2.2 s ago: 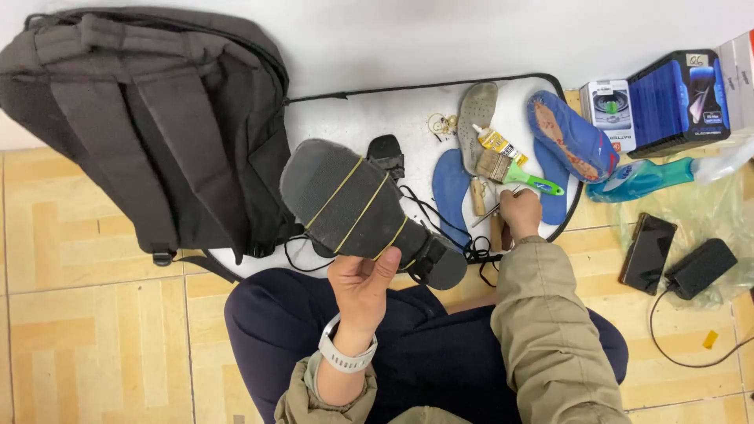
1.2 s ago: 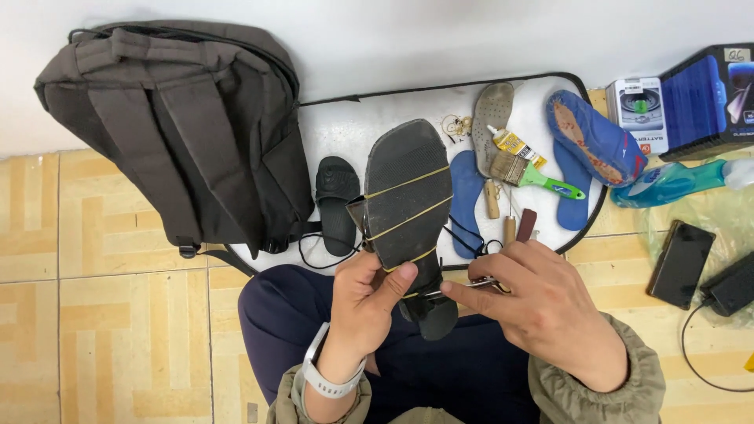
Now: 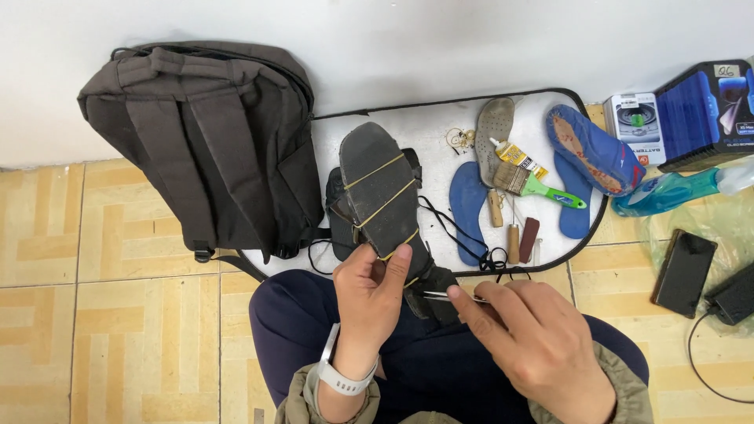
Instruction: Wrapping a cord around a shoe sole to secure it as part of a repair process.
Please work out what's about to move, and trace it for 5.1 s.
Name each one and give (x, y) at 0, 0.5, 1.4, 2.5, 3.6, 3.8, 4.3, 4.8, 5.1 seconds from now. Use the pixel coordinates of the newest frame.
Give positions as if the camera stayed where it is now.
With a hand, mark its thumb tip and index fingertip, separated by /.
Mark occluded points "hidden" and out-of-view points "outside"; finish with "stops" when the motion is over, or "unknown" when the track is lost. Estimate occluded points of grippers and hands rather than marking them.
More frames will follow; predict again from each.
black sandal with yellow rubber bands: (391, 219) (391, 217) (444, 237) (429, 226) (423, 221) (419, 218) (414, 218) (419, 221) (406, 218)
metal tweezers: (455, 297) (435, 288) (453, 304) (451, 294) (484, 333) (509, 293) (433, 311) (454, 339) (585, 347)
black cord: (316, 261) (316, 261) (316, 261) (316, 261) (316, 261) (316, 261) (316, 261) (446, 293) (488, 317)
left hand: (407, 251)/(408, 242) (412, 252)/(408, 244) (425, 252)/(445, 240) (439, 251)/(434, 241) (419, 242)/(425, 218) (417, 240)/(423, 219) (425, 245)/(424, 225) (426, 239)/(424, 215) (403, 228)/(416, 212)
right hand: (471, 310)/(458, 288) (465, 311)/(451, 279) (477, 299)/(462, 296) (473, 304)/(458, 282) (514, 342)/(497, 330) (527, 306)/(520, 287) (450, 308)/(441, 287) (458, 330)/(460, 323) (556, 359)/(564, 361)

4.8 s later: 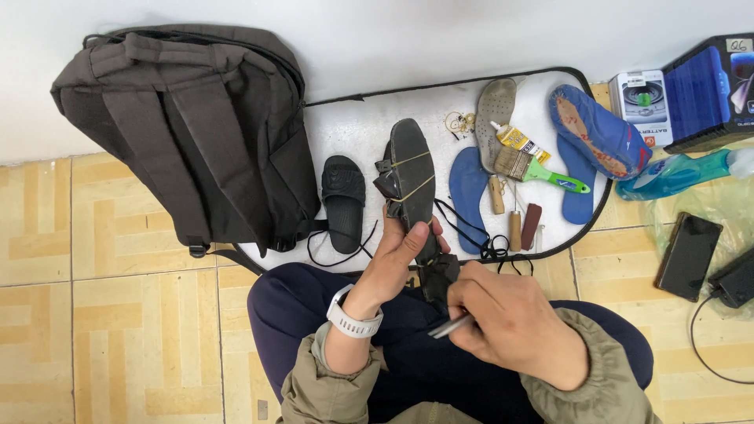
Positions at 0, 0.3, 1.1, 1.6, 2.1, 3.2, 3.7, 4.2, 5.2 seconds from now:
black sandal with yellow rubber bands: (415, 207) (401, 205) (411, 208) (409, 206) (377, 185) (336, 183) (313, 182) (316, 180) (537, 180)
metal tweezers: (451, 326) (584, 330) (459, 311) (639, 384) (719, 355) (537, 336) hidden hidden (553, 237)
black cord: (443, 280) (484, 302) (447, 289) (505, 331) (508, 306) (462, 284) (554, 329) (622, 363) (471, 280)
left hand: (421, 226)/(420, 201) (399, 216)/(412, 198) (416, 226)/(423, 204) (411, 219)/(415, 202) (383, 203)/(385, 185) (348, 207)/(370, 186) (311, 201)/(314, 170) (296, 203)/(325, 171) (464, 244)/(469, 229)
right hand: (455, 316)/(457, 309) (553, 344)/(562, 345) (460, 299)/(458, 292) (583, 381)/(586, 385) (651, 331)/(633, 336) (515, 286)/(519, 291) unknown

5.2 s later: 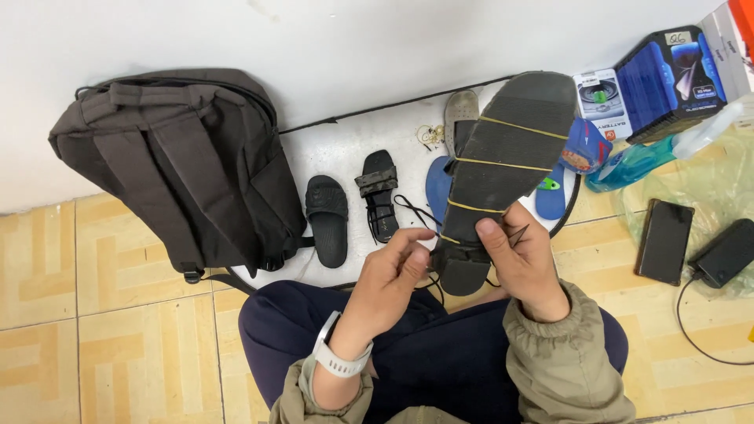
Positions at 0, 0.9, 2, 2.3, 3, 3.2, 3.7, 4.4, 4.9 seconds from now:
black sandal with yellow rubber bands: (495, 180) (474, 183) (456, 198) (448, 203) (473, 201) (476, 200) (476, 192) (465, 196) (492, 192)
metal tweezers: (516, 233) (498, 235) (487, 247) (481, 246) (495, 260) (495, 257) (498, 247) (483, 241) (497, 248)
black cord: (434, 283) (485, 305) (454, 264) (460, 251) (434, 259) (433, 258) (439, 256) (438, 265) (420, 267)
left hand: (425, 249)/(435, 234) (491, 328)/(476, 319) (446, 247)/(455, 244) (458, 236)/(457, 239) (436, 269)/(438, 263) (435, 266)/(435, 275) (440, 268)/(442, 278) (450, 275)/(445, 278) (435, 267)/(433, 269)
right hand: (485, 225)/(470, 207) (473, 230)/(491, 244) (461, 245)/(468, 253) (458, 250)/(465, 254) (470, 238)/(484, 250) (471, 238)/(485, 244) (465, 244)/(487, 251) (446, 255)/(466, 245) (469, 249)/(470, 235)

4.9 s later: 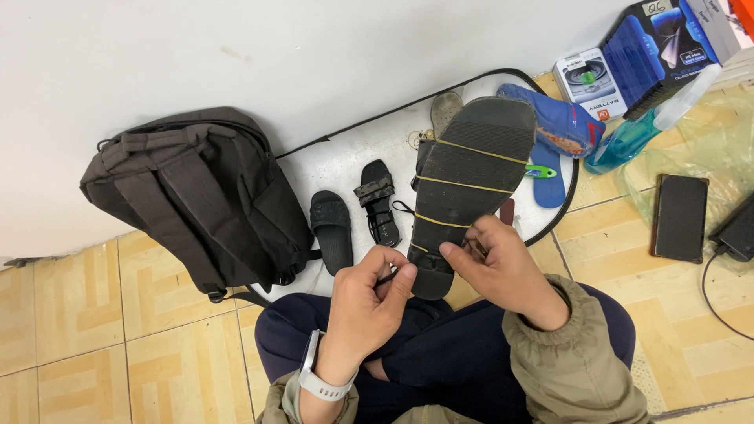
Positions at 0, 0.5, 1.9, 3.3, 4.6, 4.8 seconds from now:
black sandal with yellow rubber bands: (464, 194) (473, 215) (455, 206) (457, 203) (465, 194) (458, 195)
metal tweezers: (475, 249) (480, 262) (479, 249) (486, 244) (490, 229) (482, 230)
black cord: (395, 273) (398, 267) (417, 268) (422, 265) (425, 269) (433, 274)
left hand: (409, 272)/(408, 274) (421, 267)/(418, 265) (434, 268)/(422, 263) (436, 269)/(427, 266) (422, 279)/(423, 275) (439, 284)/(436, 291)
right hand: (447, 252)/(448, 238) (451, 254)/(450, 248) (452, 249)/(475, 272) (457, 249)/(474, 268) (454, 254)/(474, 244) (450, 256)/(470, 245)

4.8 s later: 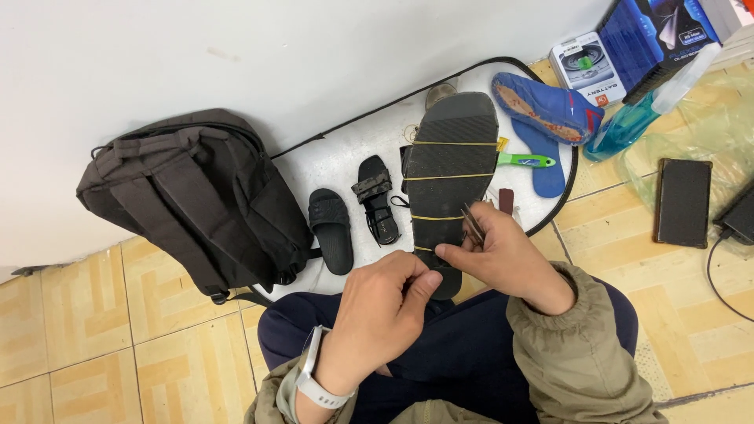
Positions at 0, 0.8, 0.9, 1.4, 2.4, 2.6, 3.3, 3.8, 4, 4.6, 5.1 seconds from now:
black sandal with yellow rubber bands: (449, 191) (438, 200) (439, 202) (432, 206) (430, 210) (429, 214) (431, 211) (433, 208) (433, 208) (443, 213) (445, 214)
metal tweezers: (474, 225) (463, 235) (461, 236) (456, 238) (451, 242) (446, 243) (453, 241) (461, 246) stops
black cord: (422, 271) (416, 226) (414, 224) (381, 229) (414, 266) (403, 266) (412, 270) (415, 270) (416, 269) (405, 262) (419, 270)
left hand: (429, 281)/(426, 288) (421, 232)/(435, 230) (417, 231)/(434, 230) (377, 218)/(376, 205) (413, 278)/(411, 268) (398, 285)/(410, 278) (416, 267)/(405, 263) (416, 275)/(412, 265) (414, 276)/(411, 266) (408, 285)/(409, 274) (405, 289)/(413, 278)
right hand: (443, 252)/(463, 240) (434, 258)/(443, 246) (432, 263)/(441, 250) (427, 255)/(429, 243) (430, 258)/(418, 233) (430, 260)/(417, 235) (430, 270)/(422, 240) (433, 258)/(427, 241) (437, 262)/(430, 245) (429, 265)/(422, 253) (417, 257)/(438, 279)

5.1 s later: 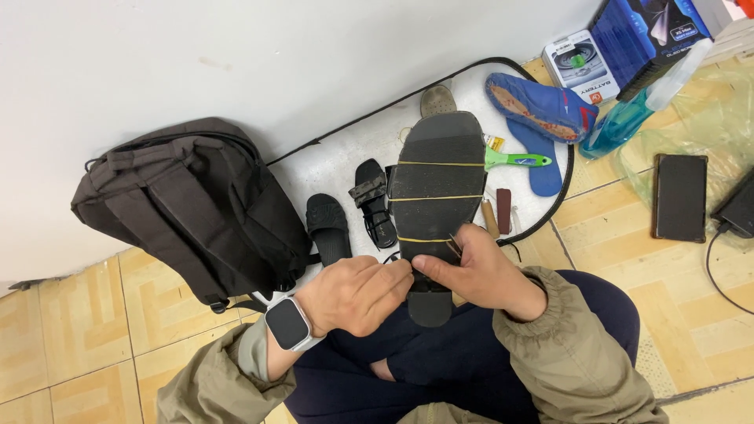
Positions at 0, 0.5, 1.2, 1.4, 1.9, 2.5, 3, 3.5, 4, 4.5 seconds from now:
black sandal with yellow rubber bands: (437, 212) (429, 209) (434, 200) (431, 204) (450, 195) (468, 189) (464, 191) (476, 188) (474, 190) (487, 180)
metal tweezers: (455, 246) (446, 242) (453, 230) (450, 234) (464, 227) (476, 225) (469, 227) (473, 232) (471, 227) (487, 211)
black cord: (411, 270) (416, 270) (415, 280) (418, 279) (435, 267) (440, 256) (434, 255) (416, 253) (415, 240) (427, 234)
left hand: (397, 288)/(406, 278) (416, 269)/(399, 276) (416, 254)/(399, 272) (416, 260)/(408, 275) (417, 257)/(425, 271) (429, 253)/(429, 276) (424, 269)/(431, 276) (413, 259)/(412, 248) (416, 236)/(421, 236) (423, 239)/(428, 246)
right hand: (411, 256)/(433, 278) (433, 254)/(428, 240) (430, 245)/(425, 236) (429, 245)/(427, 244) (444, 239)/(434, 230) (448, 238)/(439, 231) (439, 235)/(454, 236) (442, 236)/(444, 232) (433, 241)/(437, 212) (439, 228)/(446, 199)

